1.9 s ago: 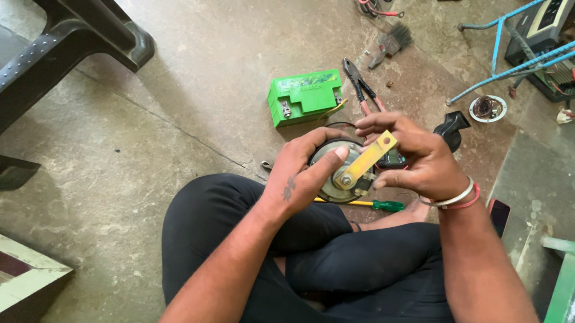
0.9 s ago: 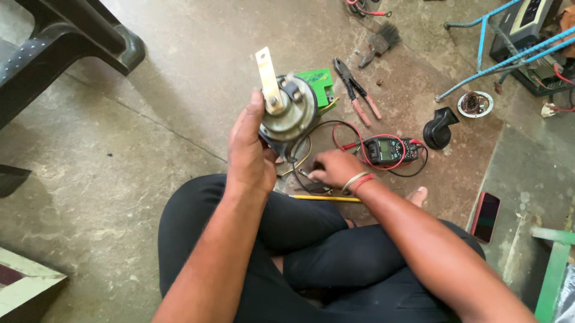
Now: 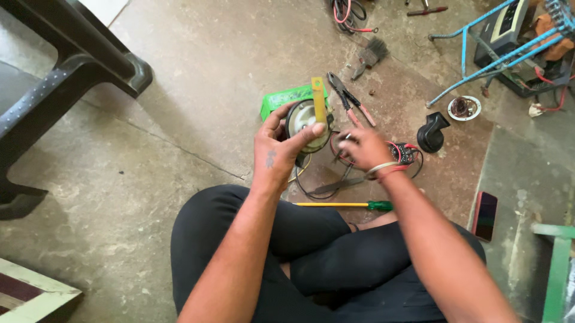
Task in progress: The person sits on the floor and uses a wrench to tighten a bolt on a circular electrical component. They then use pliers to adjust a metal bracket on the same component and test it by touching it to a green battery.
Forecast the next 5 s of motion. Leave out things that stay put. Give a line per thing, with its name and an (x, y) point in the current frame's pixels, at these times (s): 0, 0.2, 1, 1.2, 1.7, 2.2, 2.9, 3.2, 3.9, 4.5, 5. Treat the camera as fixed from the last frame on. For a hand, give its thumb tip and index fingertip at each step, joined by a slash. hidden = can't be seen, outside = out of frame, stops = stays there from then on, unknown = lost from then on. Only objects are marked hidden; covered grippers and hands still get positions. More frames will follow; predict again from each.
round metal horn with yellow bracket: (308, 127) (318, 135) (331, 150) (339, 153) (346, 155) (347, 161) (342, 169) (343, 173) (344, 171) (332, 153) (339, 168)
silver combination wrench: (344, 145) (393, 120) (377, 127) (372, 129) (384, 124) (387, 126) (382, 146) (377, 152) (384, 135) (399, 109) (376, 147)
left hand: (319, 127)/(300, 100) (339, 149)/(313, 117) (348, 161)/(328, 129) (354, 167)/(340, 131) (360, 171)/(349, 132) (363, 170)/(352, 138) (355, 183)/(343, 152) (357, 186)/(343, 155) (357, 182)/(346, 151) (346, 157)/(335, 130) (353, 179)/(341, 150)
right hand: (342, 145)/(340, 137) (402, 116)/(397, 106) (363, 138)/(365, 113) (367, 131)/(376, 104) (396, 116)/(393, 108) (408, 110)/(397, 106) (382, 144)/(382, 130) (375, 150)/(373, 136) (397, 119)/(388, 113) (429, 102)/(419, 102) (382, 145)/(386, 136)

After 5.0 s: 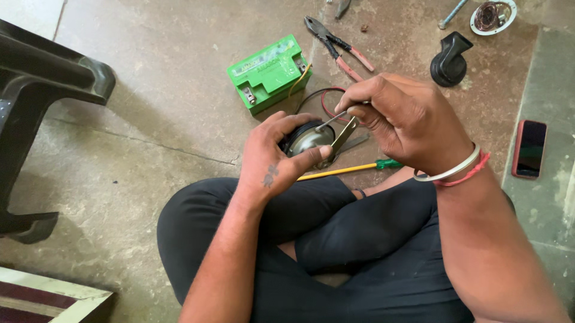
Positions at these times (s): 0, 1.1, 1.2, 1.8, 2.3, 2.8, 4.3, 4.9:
round metal horn with yellow bracket: (311, 143) (307, 135) (307, 137) (311, 141) (313, 153) (303, 136) (300, 135) (311, 154)
silver combination wrench: (340, 115) (348, 86) (352, 82) (336, 113) (341, 119) (350, 81) (359, 69) (340, 111)
left hand: (327, 153)/(312, 120) (325, 143)/(309, 109) (323, 144)/(308, 111) (329, 151)/(312, 116) (328, 167)/(320, 131) (314, 136)/(307, 107) (312, 137)/(305, 108) (323, 159)/(320, 132)
right hand: (348, 111)/(348, 99) (365, 70)/(354, 68) (369, 66)/(360, 65) (335, 113)/(330, 94) (344, 111)/(329, 95) (368, 66)/(359, 62) (378, 52)/(369, 49) (343, 102)/(333, 90)

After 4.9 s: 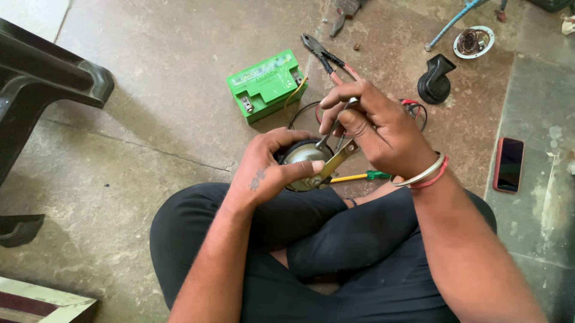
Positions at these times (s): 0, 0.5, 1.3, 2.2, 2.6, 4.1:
round metal horn with yellow bracket: (306, 164) (300, 147) (301, 158) (307, 164) (304, 154) (311, 170)
silver combination wrench: (336, 124) (337, 97) (341, 109) (340, 109) (337, 99) (341, 115)
left hand: (318, 169)/(315, 143) (309, 147)/(302, 118) (311, 164)/(305, 135) (318, 167)/(315, 140) (310, 148)/(306, 127) (322, 171)/(315, 144)
right hand: (339, 116)/(329, 104) (358, 75)/(346, 73) (351, 95)/(342, 85) (349, 84)/(337, 81) (356, 73)/(344, 75) (351, 87)/(337, 83)

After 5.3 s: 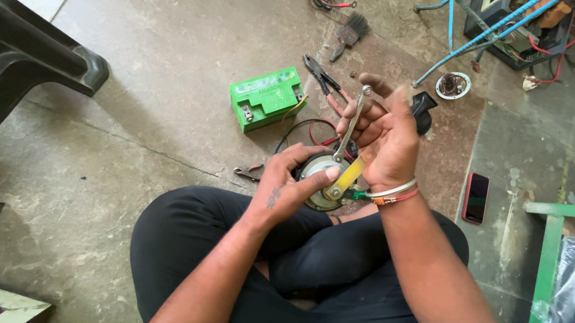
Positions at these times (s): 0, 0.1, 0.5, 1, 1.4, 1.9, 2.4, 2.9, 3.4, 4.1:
silver combination wrench: (353, 123) (355, 123) (358, 125) (363, 127) (376, 112) (354, 130) (349, 137) (340, 124) (336, 118) (346, 118)
left hand: (335, 175)/(330, 155) (336, 175)/(331, 155) (336, 177)/(331, 155) (336, 170)/(327, 148) (329, 174)/(329, 152) (332, 188)/(328, 163) (338, 192)/(334, 166) (333, 181)/(328, 163) (335, 173)/(330, 150) (332, 171)/(326, 149)
right hand: (408, 90)/(365, 80) (422, 86)/(366, 82) (396, 84)/(367, 82) (403, 81)/(369, 90) (403, 81)/(379, 73) (363, 101)/(337, 97) (353, 106)/(322, 93) (359, 107)/(331, 77) (433, 87)/(339, 91) (411, 74)/(337, 88)

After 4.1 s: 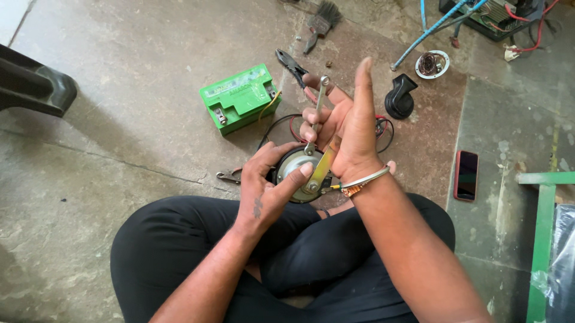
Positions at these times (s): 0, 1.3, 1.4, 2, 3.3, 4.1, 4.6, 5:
round metal horn with yellow bracket: (300, 175) (237, 128) (233, 127) (230, 125) (200, 124) (217, 132) (217, 133) (202, 127)
silver combination wrench: (317, 115) (313, 109) (305, 115) (298, 120) (273, 150) (282, 149) (278, 151) (248, 173)
left hand: (307, 170)/(302, 148) (206, 124)/(230, 110) (202, 122)/(225, 108) (214, 131)/(217, 110) (174, 122)/(187, 111) (204, 127)/(208, 118) (206, 126)/(208, 117) (175, 123)/(190, 113)
right hand: (374, 64)/(306, 85) (331, 98)/(316, 102) (322, 102)/(307, 109) (315, 112)/(303, 118) (279, 156)/(273, 157) (282, 151)/(279, 151) (278, 153)/(276, 154) (243, 175)/(240, 191)

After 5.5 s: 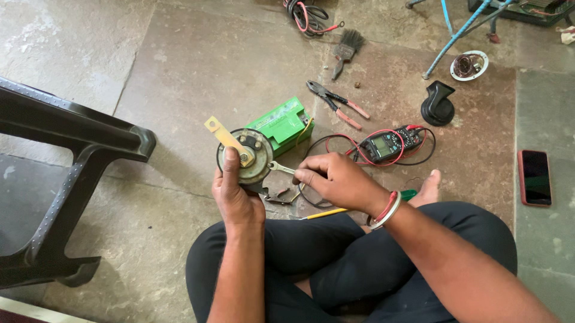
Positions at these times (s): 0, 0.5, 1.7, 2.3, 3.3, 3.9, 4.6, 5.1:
round metal horn with yellow bracket: (245, 157) (250, 159) (253, 159) (240, 160) (256, 165) (249, 166) stops
silver combination wrench: (298, 173) (302, 171) (304, 171) (284, 178) (302, 179) (295, 184) stops
left hand: (228, 153)/(238, 146) (237, 155)/(244, 148) (241, 154)/(247, 150) (216, 158)/(230, 153) (240, 153)/(249, 154) (228, 154)/(245, 156) (226, 154)/(242, 157) (228, 154)/(247, 157)
right hand: (298, 175)/(298, 182) (300, 172)/(305, 177) (302, 172)/(306, 171) (285, 179)/(287, 196) (299, 182)/(303, 185) (291, 185)/(295, 191) stops

